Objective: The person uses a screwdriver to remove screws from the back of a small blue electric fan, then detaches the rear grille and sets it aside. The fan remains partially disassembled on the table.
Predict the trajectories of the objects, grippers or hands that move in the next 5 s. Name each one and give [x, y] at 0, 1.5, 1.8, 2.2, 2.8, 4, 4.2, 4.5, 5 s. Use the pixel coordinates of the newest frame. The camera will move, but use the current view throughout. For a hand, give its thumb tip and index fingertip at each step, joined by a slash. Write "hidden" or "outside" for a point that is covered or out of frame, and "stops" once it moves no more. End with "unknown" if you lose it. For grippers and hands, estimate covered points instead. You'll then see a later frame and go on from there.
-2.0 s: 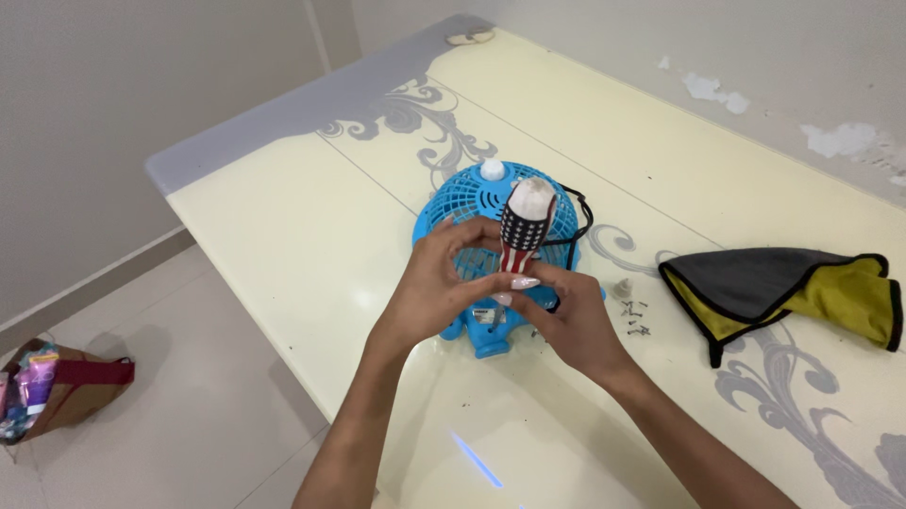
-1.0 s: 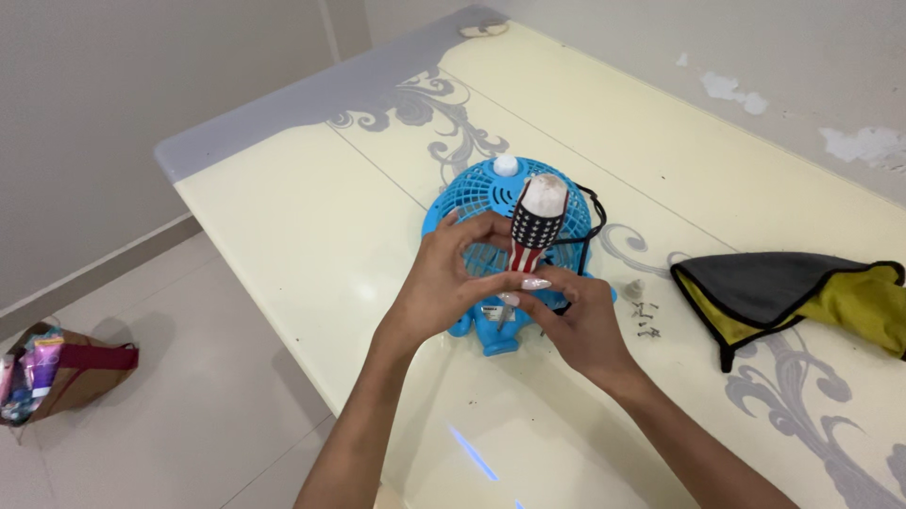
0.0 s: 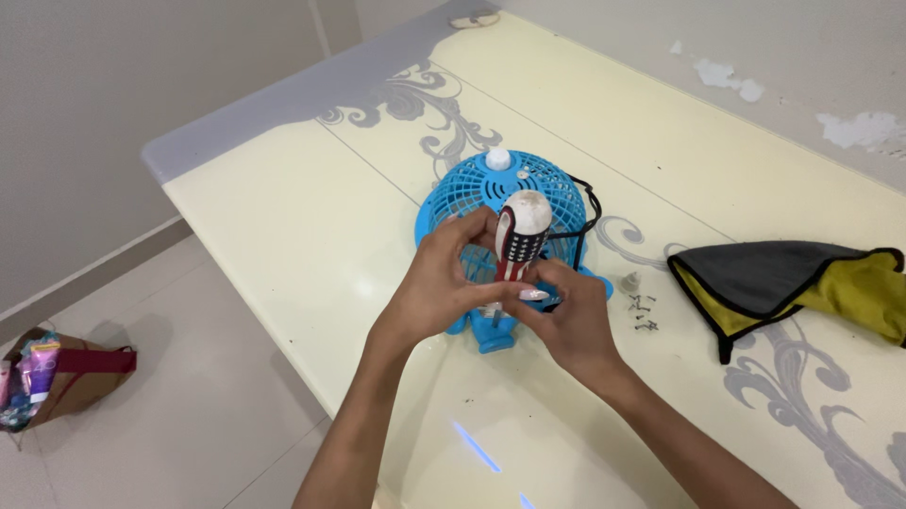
left hand: [530, 298]/[507, 253] [534, 300]/[508, 255] [507, 282]/[516, 241] [514, 288]/[502, 246] [518, 291]/[506, 251] [523, 293]/[506, 255] [522, 302]/[510, 262] [509, 291]/[520, 254] [525, 300]/[523, 259]
right hand: [509, 306]/[521, 288] [503, 297]/[516, 285] [513, 301]/[505, 282] [503, 307]/[513, 282] [492, 314]/[502, 281] [506, 310]/[509, 290] [497, 313]/[503, 287] [503, 310]/[501, 292] [512, 311]/[515, 292]

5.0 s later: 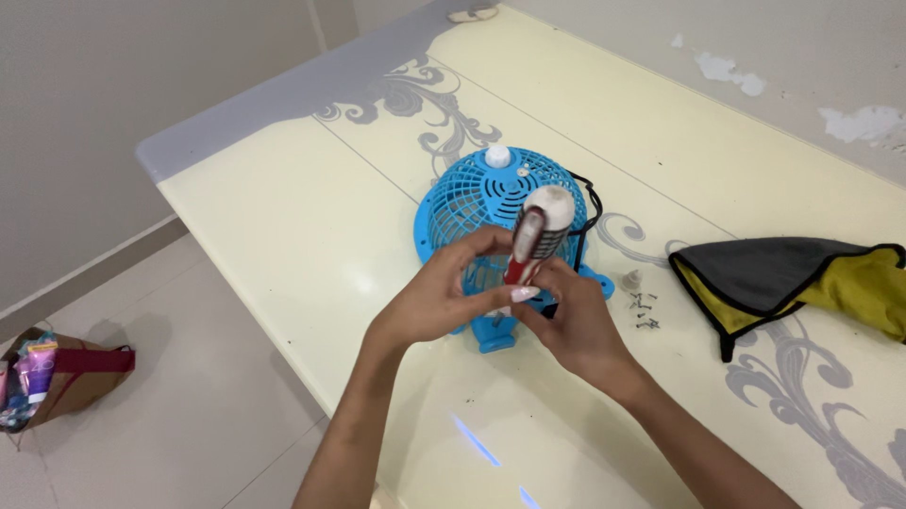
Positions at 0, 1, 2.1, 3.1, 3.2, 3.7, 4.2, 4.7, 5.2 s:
flag-patterned screwdriver: [528, 254] [525, 248] [649, 223] [607, 259] stops
blue fan body with rear grille: [495, 219] [496, 218] [488, 217] [504, 213] [504, 217] [503, 226] [473, 196] [526, 156] [565, 172]
blue spoked front grille with white feet: hidden hidden hidden hidden hidden hidden [384, 188] [453, 141] [459, 146]
left hand: [525, 299]/[523, 257] [525, 296]/[515, 264] [577, 245]/[573, 208] [544, 248]/[564, 225] [500, 240]/[516, 214] [421, 248]/[417, 243] [374, 187]/[386, 175] [460, 146]/[431, 101] [432, 148]/[427, 113]
right hand: [512, 309]/[515, 290] [501, 315]/[506, 284] [638, 267]/[637, 268] [619, 279]/[617, 266] [617, 260]/[618, 248] [520, 290]/[545, 205] [545, 282]/[548, 193] [540, 279]/[581, 205] [537, 291]/[547, 262]

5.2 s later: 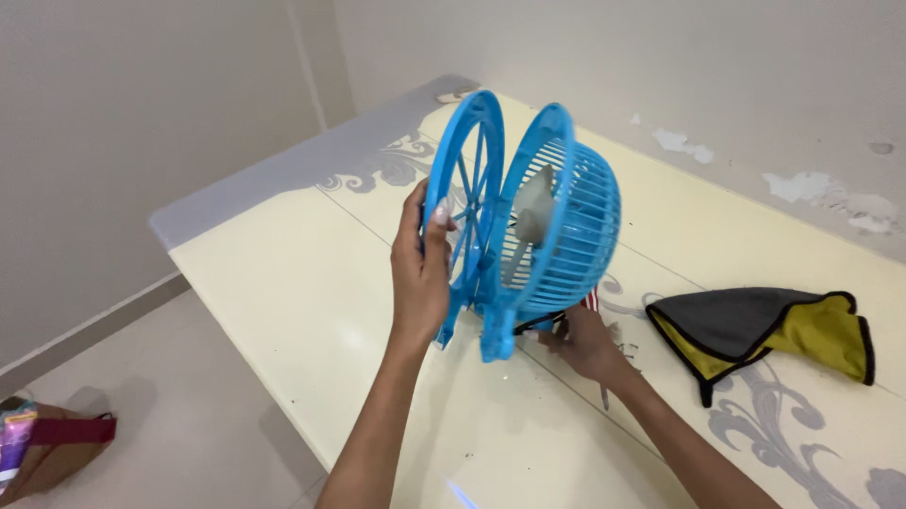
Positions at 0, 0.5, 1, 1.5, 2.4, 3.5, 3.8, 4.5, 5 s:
blue fan body with rear grille: [556, 226] [567, 226] [552, 222] [501, 241] [527, 258] [504, 241] [502, 234] stops
blue spoked front grille with white feet: [464, 209] [471, 210] [491, 208] [497, 232] [529, 248] [511, 235] [506, 227] stops
left hand: [442, 212]/[436, 181] [453, 217]/[447, 187] [528, 219]/[513, 185] [576, 241]/[553, 189] [408, 244]/[418, 248] [432, 252]/[419, 268] [425, 263]/[421, 267] [429, 261]/[425, 265] [432, 263]/[424, 271]
right hand: [536, 336]/[543, 309] [537, 332]/[540, 304] [548, 306]/[551, 276] [572, 278]/[568, 292] [598, 265]/[628, 266] [577, 265]/[584, 250] [586, 243]/[565, 228] [594, 246]/[571, 235] [582, 288]/[570, 277]

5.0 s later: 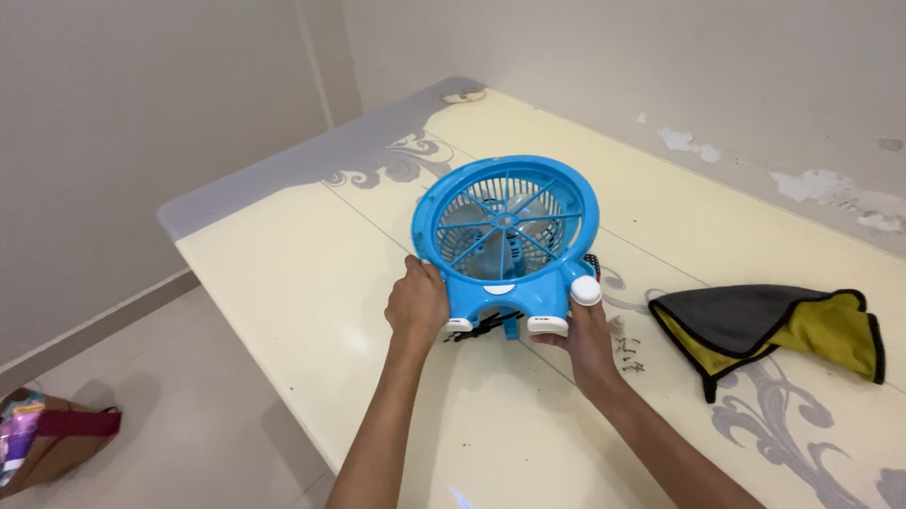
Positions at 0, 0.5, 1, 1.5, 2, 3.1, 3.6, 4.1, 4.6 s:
blue spoked front grille with white feet: [507, 226] [511, 230] [513, 233] [515, 234] [511, 232] [516, 232] [515, 233] stops
left hand: [427, 263]/[420, 271] [521, 321]/[494, 278] [519, 319]/[498, 283] [534, 337]/[493, 273] [540, 339]/[497, 283] [544, 340]/[500, 283] [545, 349]/[501, 291] [484, 290]/[464, 264] [442, 268]/[437, 259]
right hand: [576, 291]/[565, 280] [580, 293]/[551, 286] [578, 301]/[550, 291] [582, 304]/[559, 293] [576, 309]/[557, 303] [578, 292]/[558, 298] [569, 300]/[561, 291] [583, 302]/[570, 280] [587, 302]/[569, 289]

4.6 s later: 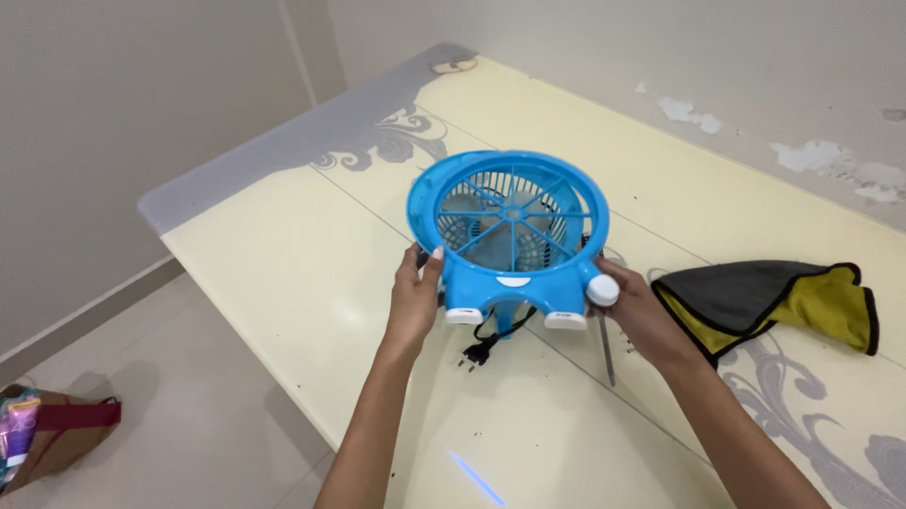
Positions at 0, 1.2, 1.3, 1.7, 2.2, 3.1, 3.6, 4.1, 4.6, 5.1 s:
blue spoked front grille with white feet: [514, 221] [524, 228] [524, 227] [509, 226] [502, 217] [504, 196] [492, 197] [487, 195] [491, 204] [482, 216]
left hand: [441, 252]/[435, 243] [462, 264]/[423, 244] [457, 261]/[420, 244] [463, 256]/[411, 233] [461, 248]/[399, 221] [398, 219]/[385, 204] [403, 241]/[395, 221] [401, 234]/[395, 212] [401, 223]/[394, 210] [416, 235]/[402, 207]
right hand: [589, 282]/[570, 269] [593, 288]/[577, 288] [588, 298]/[596, 278] [618, 233]/[596, 238] [572, 211]/[593, 191] [589, 186]/[599, 153] [564, 166]/[566, 137] [560, 160]/[560, 129] [553, 177]/[553, 160] [557, 202]/[574, 187]

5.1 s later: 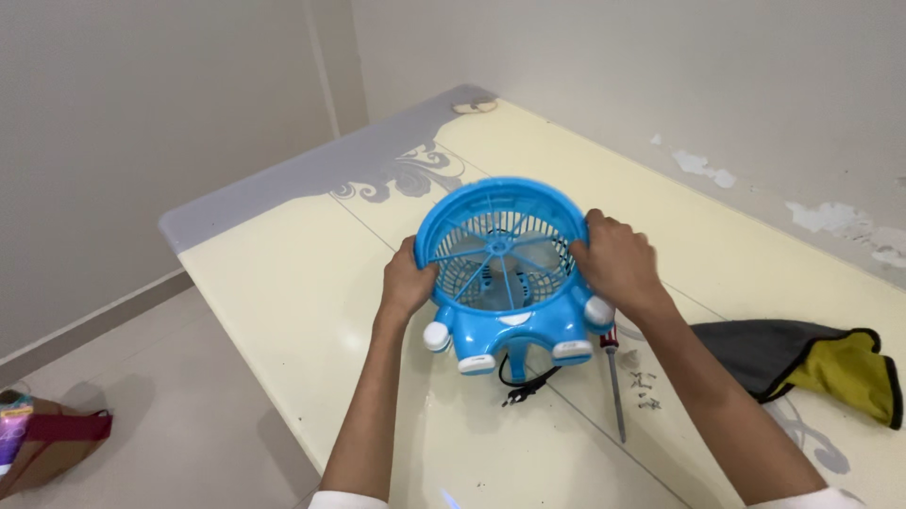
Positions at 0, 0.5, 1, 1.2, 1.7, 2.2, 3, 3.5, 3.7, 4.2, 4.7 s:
blue fan body with rear grille: [501, 264] [517, 265] [517, 261] [527, 229] [513, 279] [522, 277] [509, 278] [512, 261] [517, 241] [545, 269] [566, 259]
blue spoked front grille with white feet: [500, 250] [521, 259] [519, 254] [532, 229] [512, 272] [522, 273] [508, 272] [507, 260] [508, 253] [523, 267] [521, 274]
left hand: [433, 264]/[421, 235] [456, 247]/[434, 234] [449, 244]/[436, 227] [453, 222]/[437, 189] [430, 244]/[426, 262] [465, 223]/[456, 221] [449, 227]/[442, 227] [440, 210]/[436, 198] [441, 191]/[433, 164] [583, 200]/[498, 149] [573, 195]/[511, 142]
right hand: [575, 242]/[593, 230] [590, 253]/[596, 272] [588, 244]/[599, 275] [603, 226]/[613, 240] [591, 238]/[596, 254] [577, 228]/[590, 246] [566, 220]/[584, 240] [578, 211]/[593, 209] [577, 221]/[606, 201] [624, 275]/[624, 262] [594, 267]/[615, 196]

